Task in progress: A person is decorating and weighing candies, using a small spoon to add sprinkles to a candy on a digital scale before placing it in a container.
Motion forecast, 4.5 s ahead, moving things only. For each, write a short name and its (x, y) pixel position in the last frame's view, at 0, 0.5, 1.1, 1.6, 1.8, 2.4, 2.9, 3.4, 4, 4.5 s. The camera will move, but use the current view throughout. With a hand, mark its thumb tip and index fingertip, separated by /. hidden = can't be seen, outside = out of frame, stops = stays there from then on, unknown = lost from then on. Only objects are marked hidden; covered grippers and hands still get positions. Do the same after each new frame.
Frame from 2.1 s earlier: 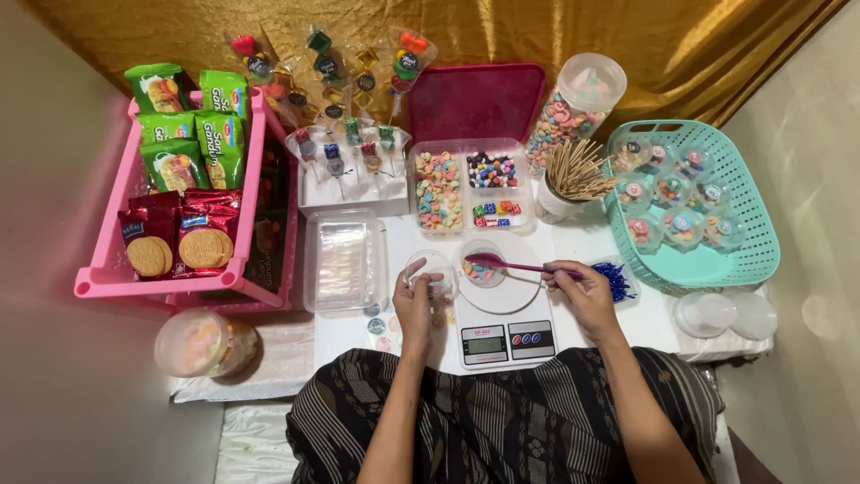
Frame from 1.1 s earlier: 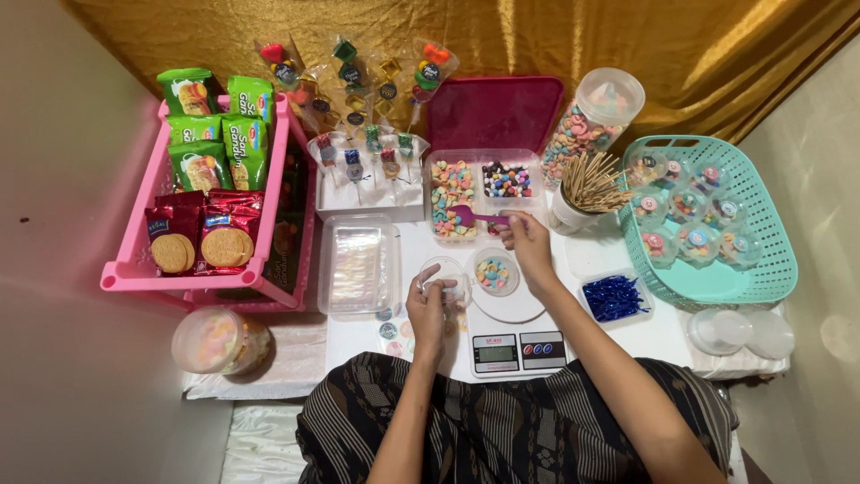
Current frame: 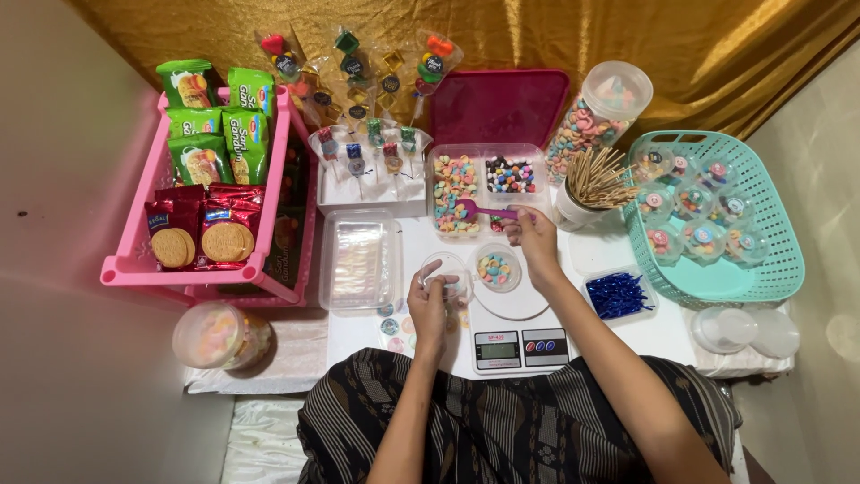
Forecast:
purple plastic spoon: (492, 212) (491, 213) (518, 219) (550, 257) (545, 261) (544, 262) (546, 265) (550, 280) stops
right hand: (525, 210)/(511, 205) (529, 212)/(516, 207) (564, 219)/(551, 213) (601, 261)/(585, 254) (592, 263)/(578, 255) (593, 264)/(582, 259) (590, 271)/(581, 267) (588, 273)/(577, 274) stops

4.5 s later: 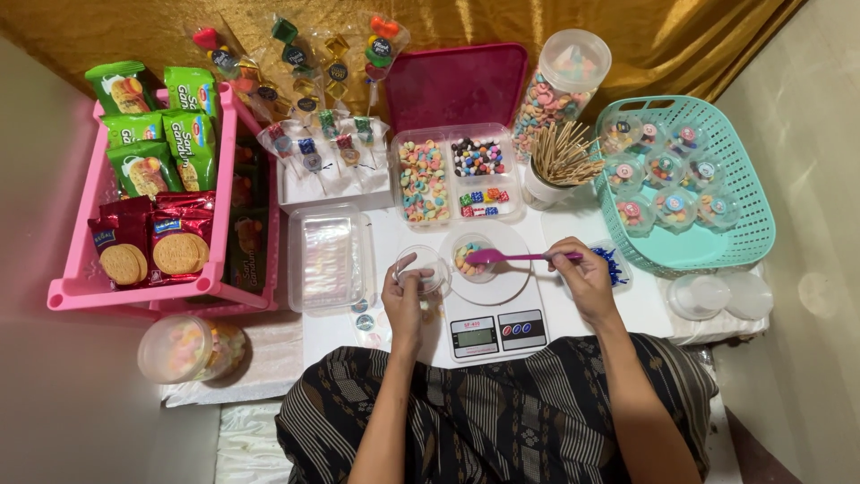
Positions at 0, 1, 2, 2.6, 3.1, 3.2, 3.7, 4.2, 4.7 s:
purple plastic spoon: (517, 257) (520, 260) (517, 262) (508, 219) (443, 187) (440, 188) (457, 188) (515, 237) (512, 245)
right hand: (554, 254)/(545, 257) (558, 251)/(548, 256) (551, 256)/(542, 260) (559, 213)/(549, 207) (457, 183)/(450, 181) (464, 182)/(454, 181) (499, 182)/(484, 178) (566, 228)/(552, 225) (557, 242)/(546, 238)

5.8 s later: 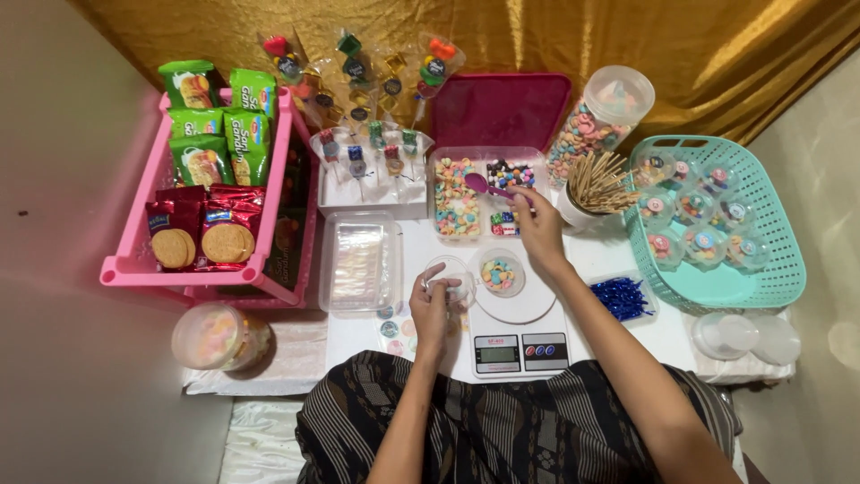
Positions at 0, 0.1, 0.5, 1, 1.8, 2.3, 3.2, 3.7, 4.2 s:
purple plastic spoon: (496, 191) (485, 190) (489, 203) (498, 202) (548, 277) (542, 235) (489, 200) (489, 195) (492, 194)
right hand: (516, 196)/(506, 187) (505, 194)/(494, 187) (518, 200)/(504, 197) (542, 202)/(526, 197) (581, 286)/(567, 283) (584, 249)/(567, 240) (519, 198)/(506, 195) (521, 194)/(508, 189) (527, 192)/(514, 187)

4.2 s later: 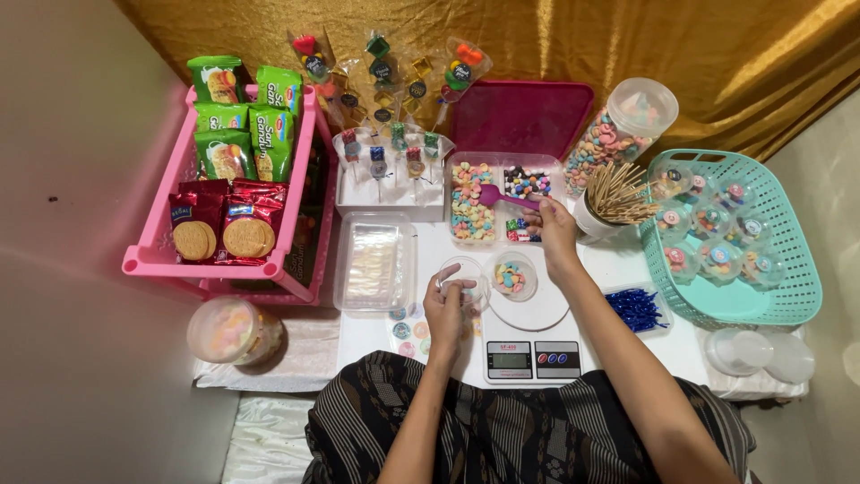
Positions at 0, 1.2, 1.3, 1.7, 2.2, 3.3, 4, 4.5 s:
purple plastic spoon: (511, 200) (573, 276) (568, 277) (568, 281) (552, 293) (562, 291) stops
right hand: (547, 200)/(533, 194) (626, 284)/(609, 274) (615, 286)/(599, 275) (598, 296)/(589, 288) (587, 309)/(578, 305) stops

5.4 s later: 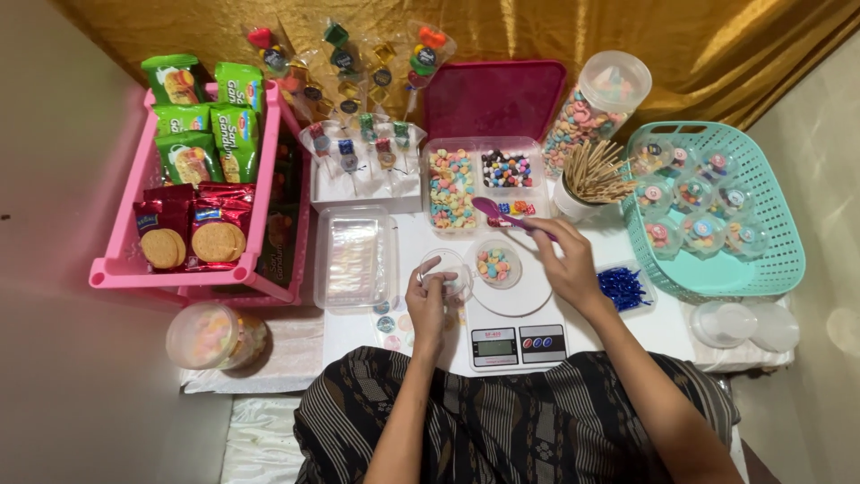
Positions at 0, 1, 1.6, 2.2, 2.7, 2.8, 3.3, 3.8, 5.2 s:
purple plastic spoon: (511, 221) (477, 184) (482, 188) (490, 201) (500, 206) (515, 217) (545, 258) (533, 264) (466, 170)
right hand: (537, 229)/(523, 222) (503, 184)/(490, 179) (524, 186)/(512, 182) (529, 192)/(519, 193) (547, 199)/(533, 196) (562, 209)/(547, 205) (581, 264)/(570, 259) (560, 274)/(546, 270) (477, 179)/(467, 171)

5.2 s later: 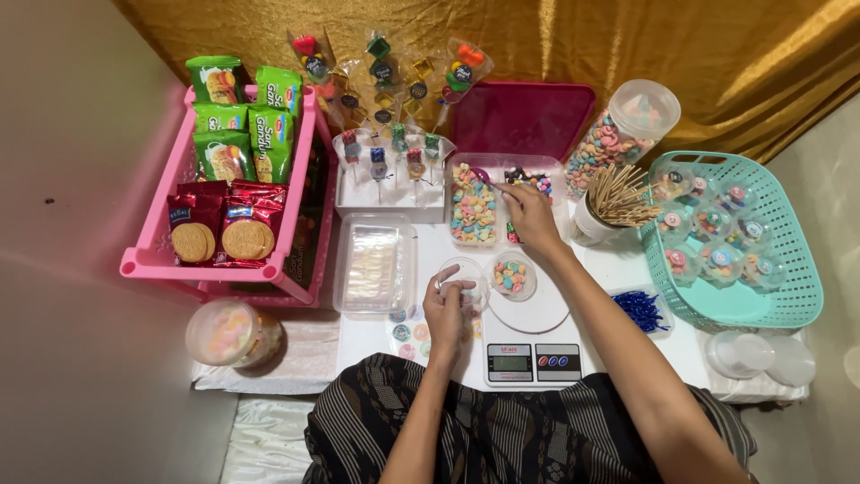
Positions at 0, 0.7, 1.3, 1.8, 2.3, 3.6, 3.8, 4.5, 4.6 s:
purple plastic spoon: (493, 186) (499, 203) (505, 200) (530, 218) (560, 279) (576, 286) (576, 291) stops
right hand: (504, 195)/(495, 186) (525, 208)/(514, 199) (540, 205)/(529, 198) (578, 224)/(566, 216) (604, 286)/(591, 276) (609, 297)/(600, 293) (610, 302)/(600, 302) (609, 306)/(602, 306) (600, 305)/(592, 305)

